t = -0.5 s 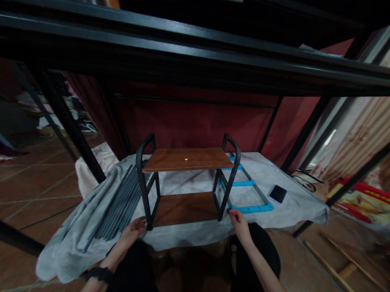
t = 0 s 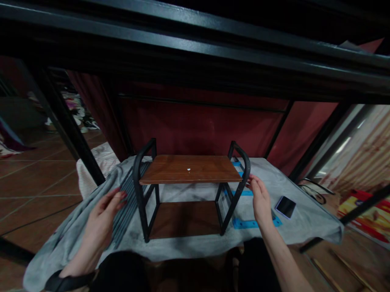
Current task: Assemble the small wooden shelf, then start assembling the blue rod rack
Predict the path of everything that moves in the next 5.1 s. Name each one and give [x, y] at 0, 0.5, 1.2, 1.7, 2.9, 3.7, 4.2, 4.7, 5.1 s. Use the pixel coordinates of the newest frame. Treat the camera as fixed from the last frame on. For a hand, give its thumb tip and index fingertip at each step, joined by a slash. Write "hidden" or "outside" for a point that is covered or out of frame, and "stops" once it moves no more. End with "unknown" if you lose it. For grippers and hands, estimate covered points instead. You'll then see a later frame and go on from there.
small wooden shelf with black metal frame: [188, 185] [181, 183] [182, 183] [181, 184] [182, 184] [183, 184] [180, 184] [183, 187] [183, 187]
left hand: [125, 193]/[123, 189] [134, 163]/[135, 160] [141, 169]/[138, 163] [138, 170]/[136, 165] [139, 171]/[134, 167] [140, 171]/[134, 167] [136, 176]/[134, 171] [125, 180]/[124, 182] [124, 179]/[126, 185]
right hand: [253, 182]/[248, 176] [237, 176]/[232, 169] [243, 177]/[240, 182] [241, 180]/[239, 184] [238, 176]/[241, 185] [239, 175]/[243, 184] [240, 179]/[240, 186] [241, 182]/[243, 190] [239, 181]/[242, 186]

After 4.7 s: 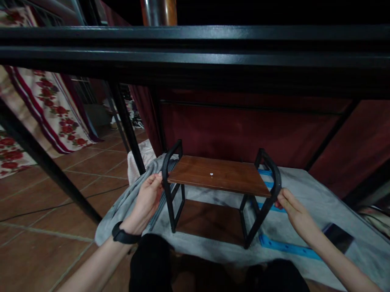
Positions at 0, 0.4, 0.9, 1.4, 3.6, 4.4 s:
left hand: [165, 175]/[164, 177] [165, 174]/[165, 179] [167, 175]/[166, 179] [169, 176]/[167, 175] [161, 180]/[164, 173] [158, 236]/[162, 234]
right hand: [277, 195]/[278, 205] [274, 194]/[277, 200] [276, 192]/[280, 204] [276, 192]/[276, 199] [278, 227]/[277, 233] [265, 280]/[259, 282]

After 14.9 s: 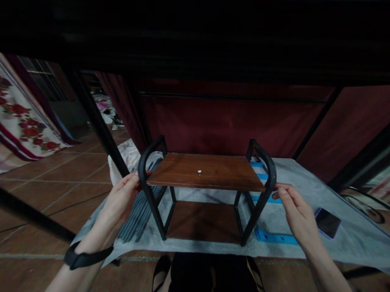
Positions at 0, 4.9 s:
right hand: [280, 191]/[272, 189] [280, 225]/[277, 220]

